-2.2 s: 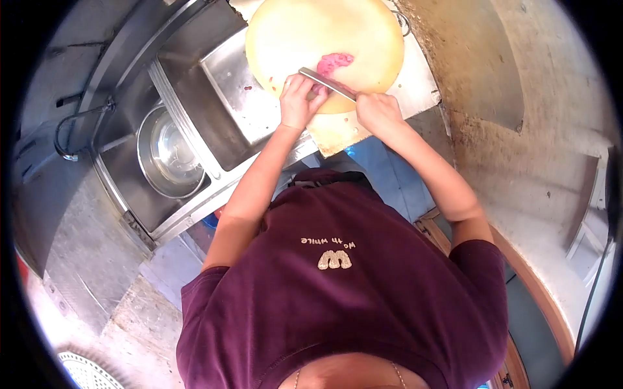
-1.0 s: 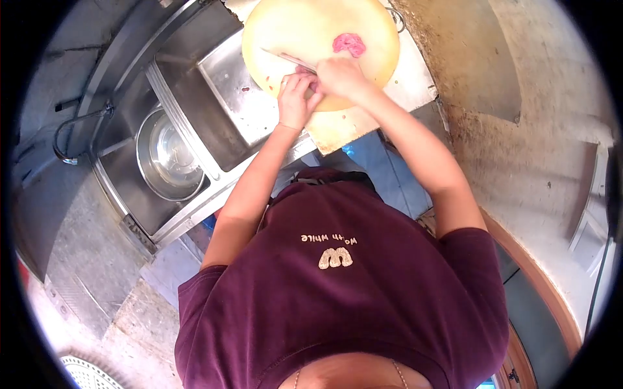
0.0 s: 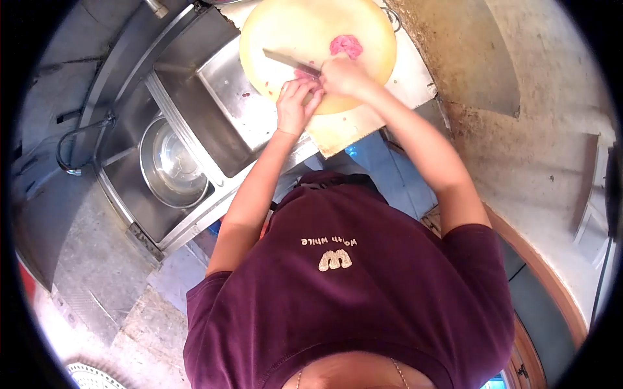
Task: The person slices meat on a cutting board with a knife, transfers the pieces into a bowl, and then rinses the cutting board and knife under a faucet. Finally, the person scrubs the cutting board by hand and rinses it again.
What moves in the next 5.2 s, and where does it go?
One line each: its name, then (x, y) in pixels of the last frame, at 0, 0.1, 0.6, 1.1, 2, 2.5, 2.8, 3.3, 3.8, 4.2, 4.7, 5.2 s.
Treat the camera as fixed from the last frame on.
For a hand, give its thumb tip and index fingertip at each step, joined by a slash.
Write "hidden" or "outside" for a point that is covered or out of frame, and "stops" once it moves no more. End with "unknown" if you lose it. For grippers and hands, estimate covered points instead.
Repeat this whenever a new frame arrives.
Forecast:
cleaver with wooden handle: (297, 64) (307, 65) (304, 79) (310, 68) (303, 60) (307, 78) (328, 82) (312, 68) (310, 76) (333, 67) (368, 62) (377, 56)
chunk of raw meat: (308, 78) (311, 81) (309, 84) (310, 86) (317, 88) (315, 89) (316, 86) (318, 90) stops
left hand: (320, 93)/(315, 86) (320, 91)/(315, 83) (318, 93)/(313, 85) (319, 90)/(314, 84) (321, 97)/(317, 91) (320, 95)/(316, 91) (318, 94)/(313, 87) (319, 93)/(314, 85) (318, 92)/(313, 88) (306, 57)/(305, 57) (322, 54)/(324, 47) (351, 55)/(352, 43)
right hand: (326, 78)/(331, 80) (335, 77)/(341, 79) (340, 97)/(338, 100) (334, 82)/(345, 83) (327, 80)/(332, 84) (334, 94)/(339, 92) (353, 95)/(358, 97) (335, 84)/(342, 87) (331, 89)/(341, 93) (347, 87)/(351, 97) (377, 85)/(380, 95) (382, 77)/(387, 88)

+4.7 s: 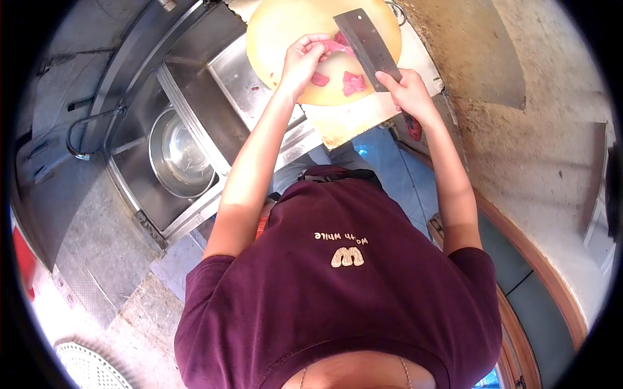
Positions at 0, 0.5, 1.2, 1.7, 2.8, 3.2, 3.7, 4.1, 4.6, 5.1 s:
cleaver with wooden handle: (370, 53) (378, 46) (399, 49) (364, 86) (322, 82) (337, 86) (335, 89) (324, 75) (325, 82) (340, 87)
chunk of raw meat: (319, 79) (319, 79) (319, 79) (319, 79) (309, 88) (308, 87) (307, 87) (310, 78) (308, 86) hidden
left hand: (325, 46)/(327, 39) (352, 46)/(354, 34) (362, 84)/(361, 77) (308, 66)/(306, 60) (319, 86)/(315, 80) stops
right hand: (379, 75)/(383, 86) (384, 66)/(389, 79) (403, 69)/(408, 82) (383, 107)/(392, 113) (353, 102)/(355, 102) (368, 102)/(374, 105) (368, 107)/(371, 106) (353, 89)/(360, 93) (355, 95)/(358, 97) (372, 106)/(378, 110)

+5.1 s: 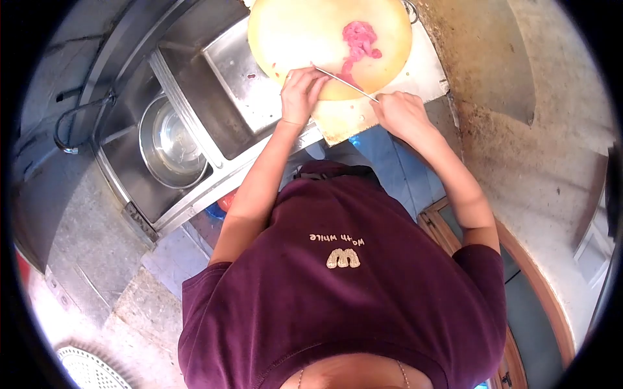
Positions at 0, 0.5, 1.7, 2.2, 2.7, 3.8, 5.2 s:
cleaver with wooden handle: (348, 84) (327, 58) (382, 64) (330, 65) (295, 41) (385, 48) (292, 60)
pile of raw meat slices: (360, 40) (360, 40) (360, 40) (360, 40) (360, 40) (360, 40) (283, 66)
left hand: (323, 79)/(321, 75) (325, 78)/(323, 73) (313, 59)/(303, 45) (309, 64)/(305, 52) (306, 68)/(302, 56) (301, 63)/(286, 48) (295, 56)/(271, 40)
right hand: (380, 106)/(385, 110) (345, 74)/(355, 78) (392, 88)/(394, 99) (348, 89)/(355, 93) (313, 62)/(325, 65) (394, 60)/(392, 74) (298, 75)/(295, 91)

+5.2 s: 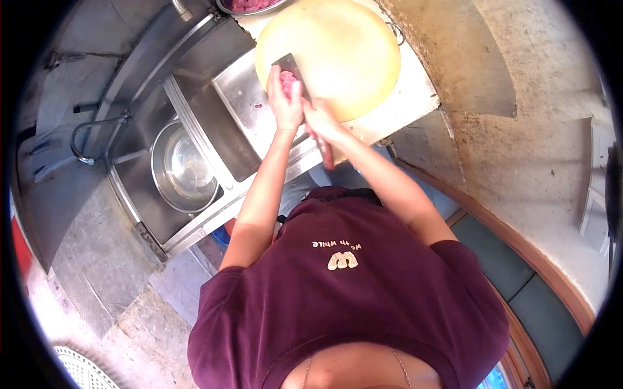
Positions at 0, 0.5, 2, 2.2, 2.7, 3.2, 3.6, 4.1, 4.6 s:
cleaver with wooden handle: (296, 86) (279, 106) (342, 36) (336, 37) (331, 37) (329, 41) (341, 23) (256, 99) (341, 65)
steel bowl of sliced meat: (252, 3) (252, 3) (252, 3) (252, 3) (252, 3) (252, 3) (252, 3) (252, 3) outside
pile of raw meat slices: (288, 84) (214, 57) hidden hidden hidden hidden hidden hidden hidden
left hand: (298, 82)/(277, 68) (192, 51)/(202, 42) (277, 110)/(274, 108) (282, 110)/(277, 106) (267, 76)/(267, 73) outside outside (222, 15)/(227, 12) (247, 7)/(250, 6)
right hand: (301, 99)/(299, 114) (308, 127)/(315, 126) (367, 60)/(376, 54) (362, 62)/(373, 56) (359, 66)/(370, 55) (344, 73)/(347, 65) (356, 49)/(359, 46) (283, 109)/(279, 107) (353, 81)/(354, 88)

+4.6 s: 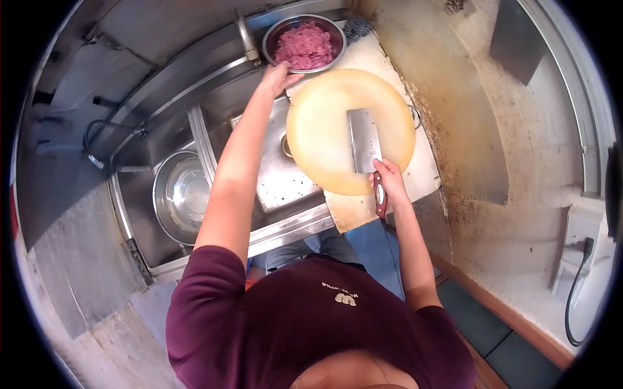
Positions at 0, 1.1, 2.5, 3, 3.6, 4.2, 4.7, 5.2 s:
cleaver with wooden handle: (365, 144) (317, 115) (317, 115) (317, 115) (317, 115) (329, 114) (312, 85) (346, 108)
round yellow cutting board: (350, 131) (328, 116) (308, 106) (308, 106) (308, 106) (308, 106) (305, 112) (306, 113)
steel bowl of sliced meat: (304, 45) (350, 25) (410, 157) stops
left hand: (290, 63)/(292, 62) (327, 40)/(332, 42) (260, 51)/(257, 61) (255, 64)/(262, 71) (262, 58)/(261, 66) (289, 86)/(282, 71) (257, 95)/(245, 87) (242, 100)/(249, 99)
right hand: (373, 161)/(372, 167) (365, 145)/(381, 141) (327, 153)/(324, 149) (266, 95)/(261, 93) (253, 85)/(247, 86) (337, 143)/(341, 139) (312, 116)/(320, 104) (338, 143)/(345, 130)

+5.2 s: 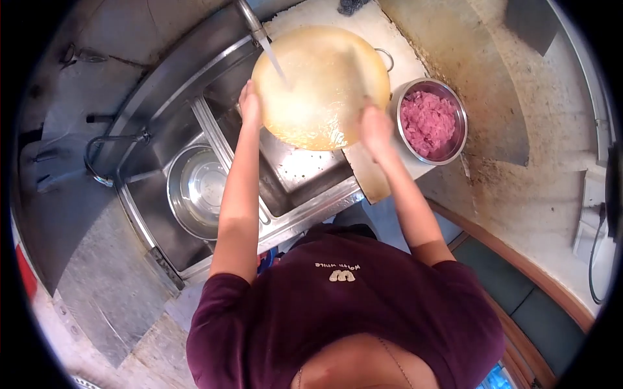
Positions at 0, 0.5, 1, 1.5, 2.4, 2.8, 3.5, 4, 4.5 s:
cleaver with wooden handle: (361, 78) (276, 125) (372, 88) (278, 87) (254, 106) (361, 54) (368, 88) (284, 137) (412, 110)
left hand: (250, 83)/(256, 81) (244, 94)/(250, 87) (248, 91)/(255, 89) (246, 92)/(258, 89) (241, 102)/(250, 91) (251, 72)/(251, 68) (287, 30)/(282, 35) (287, 35)/(286, 36) (379, 98)/(369, 70)
right hand: (361, 114)/(365, 101) (297, 164)/(299, 149) (367, 105)/(366, 108) (289, 100)/(293, 106) (281, 129)/(281, 118) (371, 81)/(370, 81) (369, 118)/(372, 115) (304, 160)/(304, 150) (406, 142)/(404, 142)

